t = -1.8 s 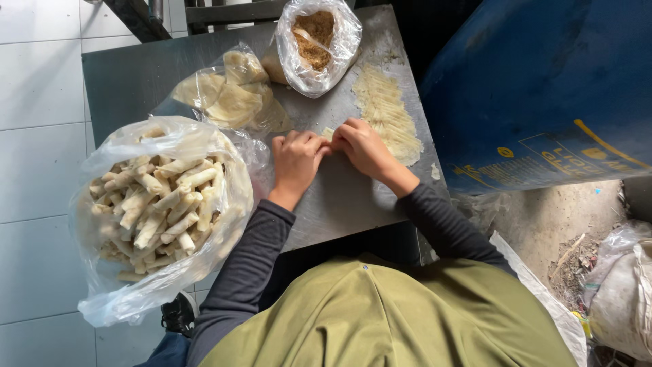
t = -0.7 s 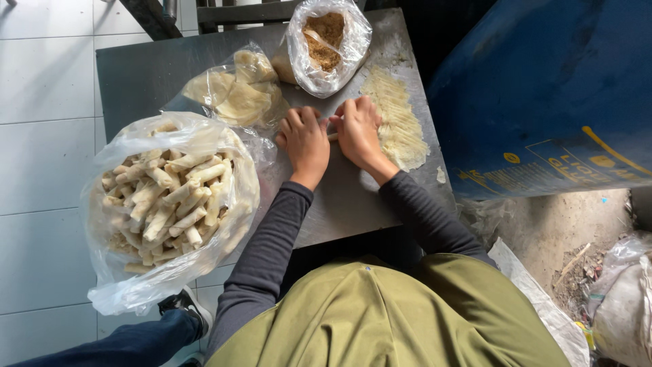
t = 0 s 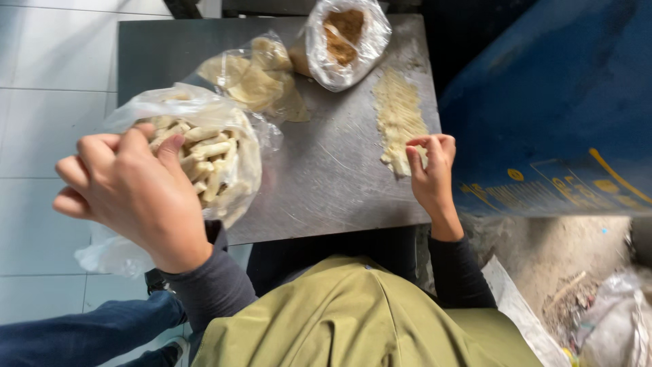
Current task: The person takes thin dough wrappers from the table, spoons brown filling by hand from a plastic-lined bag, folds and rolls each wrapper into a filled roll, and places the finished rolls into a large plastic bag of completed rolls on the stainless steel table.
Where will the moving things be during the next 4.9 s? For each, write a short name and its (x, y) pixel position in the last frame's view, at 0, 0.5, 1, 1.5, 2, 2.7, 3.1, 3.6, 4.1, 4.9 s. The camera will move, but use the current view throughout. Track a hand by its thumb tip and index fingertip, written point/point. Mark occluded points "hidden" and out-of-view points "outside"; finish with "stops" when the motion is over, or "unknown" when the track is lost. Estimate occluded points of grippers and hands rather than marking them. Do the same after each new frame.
thin dough wrapper: (401, 163) (388, 180) (383, 193) (399, 192) (414, 195) (364, 228) (360, 235) (343, 257) (294, 260) (262, 307)
small clear plastic spoon: (341, 39) (341, 39) (341, 39) (341, 39) (341, 39) (341, 39) (341, 39) (341, 39) (341, 39) (332, 74)
left hand: (177, 145)/(155, 143) (383, 180)/(376, 171) (377, 186)/(373, 184) (366, 192)/(373, 188) (365, 199)/(365, 186) (358, 217)/(353, 208) (353, 224)/(353, 220) (355, 252)/(346, 221) (306, 227)/(298, 210) (290, 258)/(285, 237)
right hand: (406, 148)/(410, 146) (409, 178)/(402, 175) (386, 195)/(393, 187) (421, 181)/(418, 177) (415, 187)/(411, 180) (383, 211)/(387, 208) (380, 220)/(385, 211) (363, 242)/(371, 241) (325, 211)/(334, 203) (313, 119)/(318, 123)

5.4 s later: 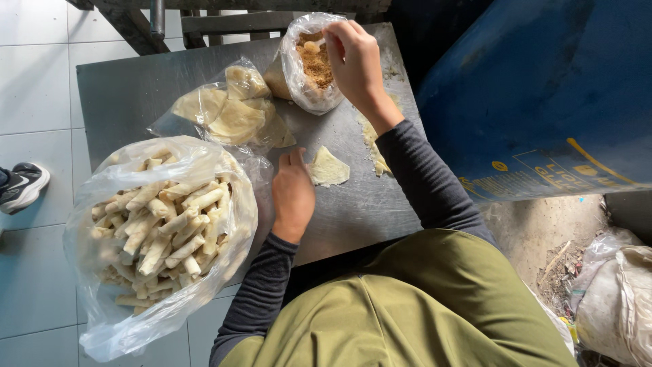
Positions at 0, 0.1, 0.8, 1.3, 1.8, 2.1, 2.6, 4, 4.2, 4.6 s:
thin dough wrapper: (328, 169) (328, 169) (328, 169) (333, 133) (334, 120) (338, 114) (333, 111) (335, 105) (337, 103) (343, 91)
small clear plastic spoon: (318, 44) (320, 47) (334, 41) (339, 139) (344, 140) (333, 25) (316, 34) hidden hidden hidden
left hand: (307, 165)/(301, 148) (309, 160)/(298, 146) (318, 155)/(309, 153) (311, 148)/(305, 141) (313, 142)/(306, 132) (319, 136)/(319, 132) (327, 137)/(324, 132) (324, 139)/(326, 137) (324, 131)/(326, 123) (330, 127)/(332, 120)
right hand: (325, 30)/(325, 29) (332, 36)/(330, 33) (372, 24)/(360, 27) (372, 129)/(364, 129) (376, 143)/(369, 138) (372, 37)/(362, 25) (345, 135)/(350, 127) (340, 140)/(333, 135) (338, 125)/(338, 121) (341, 123)/(341, 121)

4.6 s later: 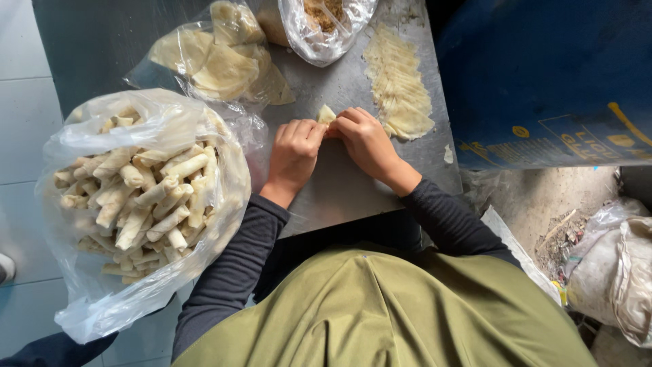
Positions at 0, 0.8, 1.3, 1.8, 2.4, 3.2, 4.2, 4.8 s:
thin dough wrapper: (327, 121) (332, 115) (338, 117) (343, 102) hidden hidden hidden hidden
thin dough wrapper: hidden hidden hidden hidden hidden (423, 119) (391, 116) (403, 108)
small clear plastic spoon: hidden hidden hidden hidden hidden hidden (376, 26) outside
left hand: (321, 134)/(324, 126) (330, 122)/(324, 120) (335, 122)/(328, 124) (326, 89)/(321, 83) (354, 132)/(347, 124) (415, 130)/(413, 121) (379, 118)/(367, 110) (391, 114)/(382, 101)
right hand: (335, 131)/(334, 129) (336, 123)/(343, 116) (344, 116)/(350, 113) (349, 101)/(345, 88) (262, 214)/(257, 195) (429, 116)/(430, 114) (380, 45)/(394, 30) outside

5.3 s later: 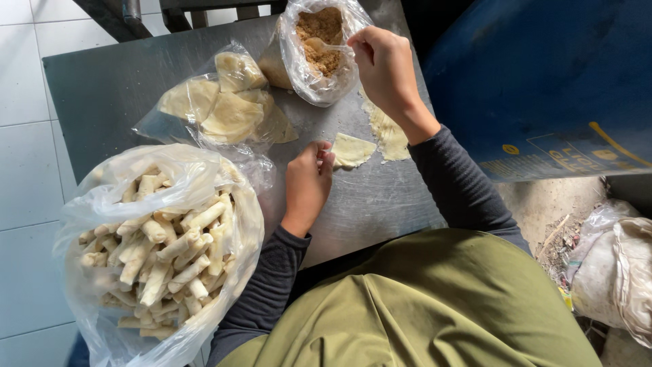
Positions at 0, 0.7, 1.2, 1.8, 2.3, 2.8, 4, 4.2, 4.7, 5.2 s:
thin dough wrapper: (351, 152) (351, 151) (356, 149) (362, 149) (359, 150) (351, 148) (355, 153) (353, 147) (356, 152) (330, 145)
small clear plastic spoon: (329, 47) (363, 133) (355, 148) (322, 62) stops
left hand: (331, 154)/(328, 146) (325, 153)/(321, 140) (330, 145)/(326, 136) (345, 147)/(339, 135) (345, 151)/(343, 143) (345, 159)/(342, 151) (348, 148)/(344, 144) (341, 138)/(334, 138) (342, 143)/(337, 144) (328, 135)/(321, 124)
right hand: (357, 44)/(353, 45) (397, 133)/(389, 131) (396, 158)/(385, 152) (373, 58)/(380, 34) (369, 146)/(371, 141) (355, 162)/(348, 150) (349, 145)/(352, 139) (345, 137)/(352, 132) (349, 135)/(351, 133) (335, 133)/(338, 123)

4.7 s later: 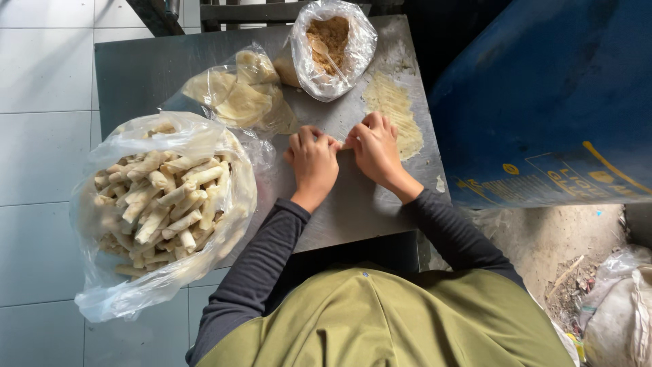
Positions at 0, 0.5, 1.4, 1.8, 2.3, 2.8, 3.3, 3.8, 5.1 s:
thin dough wrapper: (342, 145) (307, 129) (195, 181) stops
thin dough wrapper: hidden hidden (396, 159) (386, 146) (404, 140) (347, 148) (349, 151) (351, 151) (360, 144)
small clear plastic spoon: (328, 57) (328, 57) (328, 57) (328, 57) (328, 57) (328, 57) (335, 72) (333, 47) (383, 135)
left hand: (339, 144)/(334, 146) (323, 132)/(317, 120) (381, 160)/(379, 155) (376, 163)/(375, 145) (383, 153)/(383, 151) (328, 138)/(336, 138) (334, 156)/(325, 140) (337, 157)/(329, 141) (341, 147)/(337, 133)
right hand: (347, 137)/(349, 135) (330, 131)/(334, 120) (393, 165)/(395, 153) (393, 152)/(396, 149) (418, 126)/(413, 128) (355, 142)/(354, 137) (343, 82)/(356, 72) (330, 44)/(332, 38) (413, 133)/(406, 129)

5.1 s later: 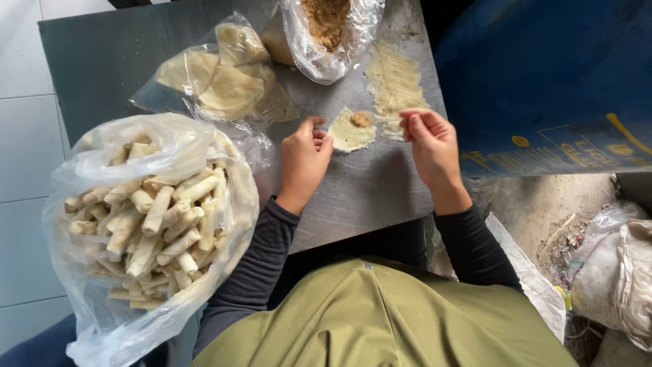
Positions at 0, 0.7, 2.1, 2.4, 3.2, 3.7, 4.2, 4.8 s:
thin dough wrapper: (351, 131) (359, 125) (351, 117) (350, 118) (348, 115) (348, 110) (349, 104) (348, 115)
small clear plastic spoon: (377, 119) (395, 116) (325, 21) stops
left hand: (330, 135)/(325, 120) (338, 128)/(340, 118) (344, 135)/(349, 132) (351, 122)/(347, 120) (339, 122)/(348, 119) (348, 113)/(339, 110) (348, 106)/(342, 103) (341, 113)/(334, 113)
right hand: (412, 116)/(404, 112) (421, 127)/(416, 122) (359, 139)/(356, 127) (353, 123)/(353, 119) (358, 117)/(360, 115) (345, 117)/(358, 107) (348, 106)/(357, 101) (349, 109)/(357, 106)

